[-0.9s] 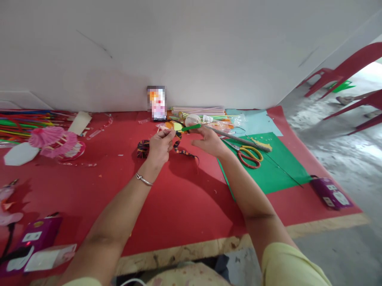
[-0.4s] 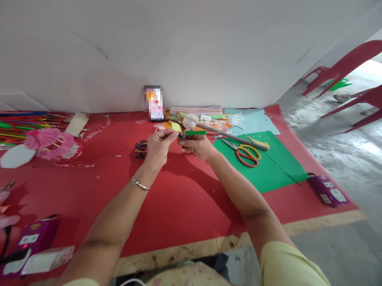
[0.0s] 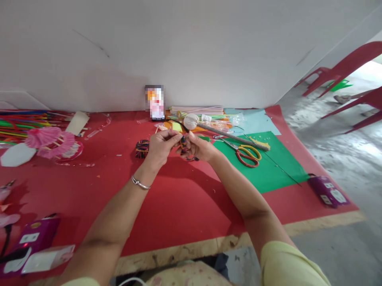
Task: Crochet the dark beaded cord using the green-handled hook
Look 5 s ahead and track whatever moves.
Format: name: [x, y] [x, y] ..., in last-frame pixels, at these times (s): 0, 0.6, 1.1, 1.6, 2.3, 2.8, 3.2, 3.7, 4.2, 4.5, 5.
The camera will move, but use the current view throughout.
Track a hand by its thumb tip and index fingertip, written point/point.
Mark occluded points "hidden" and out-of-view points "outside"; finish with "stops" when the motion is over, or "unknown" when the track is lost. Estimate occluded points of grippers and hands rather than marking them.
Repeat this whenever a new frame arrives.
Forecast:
green-handled hook: [197, 136] [200, 137] [199, 139] [197, 137] [190, 131] [190, 126] stops
dark beaded cord: [187, 149] [188, 148] [186, 146] [181, 148] [178, 146] [175, 137] stops
left hand: [186, 135]/[180, 137] [181, 131]/[179, 132] [180, 134]/[175, 126] [180, 134]/[174, 134] [175, 130]/[170, 130] [169, 128]/[166, 126] [167, 129]/[164, 126] [167, 127]/[164, 125] [168, 129]/[165, 123] stops
right hand: [187, 132]/[189, 146] [187, 129]/[186, 143] [186, 131]/[181, 139] [181, 136]/[181, 139] [178, 133]/[180, 141] [176, 123]/[175, 134] [180, 118]/[176, 135] stops

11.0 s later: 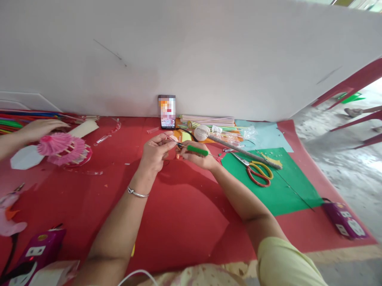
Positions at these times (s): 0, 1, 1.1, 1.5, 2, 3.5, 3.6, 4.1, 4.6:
green-handled hook: [197, 150] [196, 148] [203, 148] [205, 148] [205, 150] [197, 162] stops
dark beaded cord: [180, 150] [179, 155] [182, 158] [184, 159] [184, 159] [176, 162] stops
right hand: [183, 155]/[182, 155] [183, 153]/[183, 147] [189, 144]/[186, 149] [189, 138]/[184, 150] [188, 139]/[184, 153] [168, 133]/[168, 130] stops

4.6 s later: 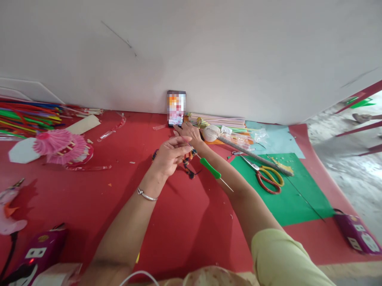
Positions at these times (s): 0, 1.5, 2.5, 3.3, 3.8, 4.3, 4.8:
green-handled hook: [210, 168] [210, 168] [210, 168] [210, 168] [209, 159] [204, 151] [207, 154]
left hand: [194, 148]/[190, 140] [194, 149]/[190, 141] [195, 149]/[190, 141] [194, 149]/[190, 140] [190, 145]/[185, 138] [185, 140]/[179, 135] [189, 142]/[182, 137]
right hand: [175, 131]/[175, 126] [175, 131]/[175, 126] [175, 131]/[175, 126] [176, 132]/[176, 129] [193, 162]/[184, 141] [191, 149]/[185, 139] [187, 150]/[183, 147]

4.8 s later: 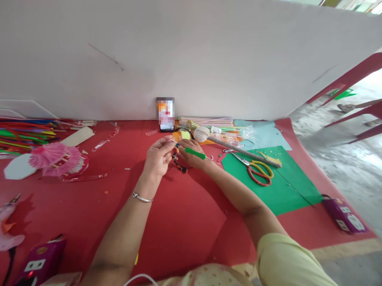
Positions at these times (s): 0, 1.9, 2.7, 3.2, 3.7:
dark beaded cord: [177, 162] [178, 163] [182, 164] [187, 162] [186, 164]
gray rod with white bulb: [233, 148] [235, 147] [242, 147] stops
small pale yellow object: [185, 134] [193, 136] [198, 136] stops
left hand: [178, 144]/[171, 140] [180, 146]/[174, 141] [178, 143]/[169, 138] [177, 144]/[169, 136] [174, 142]/[166, 133]
right hand: [180, 152]/[176, 149] [176, 147]/[171, 145] [179, 134]/[176, 144] [179, 138]/[180, 152] [177, 140]/[177, 150]

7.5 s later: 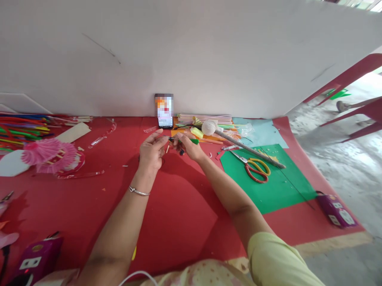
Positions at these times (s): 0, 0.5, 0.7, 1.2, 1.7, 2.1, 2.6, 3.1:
green-handled hook: [192, 141] [193, 140] [193, 139] [183, 143] [182, 147] [177, 143] [184, 152] [182, 151]
dark beaded cord: [180, 149] [179, 148] [179, 148] [170, 144] [169, 146] [170, 155] stops
left hand: [170, 138]/[162, 131] [169, 137]/[163, 129] [171, 138]/[163, 128] [166, 137]/[160, 128] [168, 136]/[161, 129] [161, 134]/[153, 126] [172, 140]/[166, 134] [171, 139]/[166, 132]
right hand: [178, 131]/[175, 144] [180, 128]/[176, 142] [180, 129]/[177, 142] [171, 144]/[171, 145] [167, 137]/[166, 133] [167, 143]/[170, 149] [166, 138]/[165, 138] [166, 138]/[164, 133]

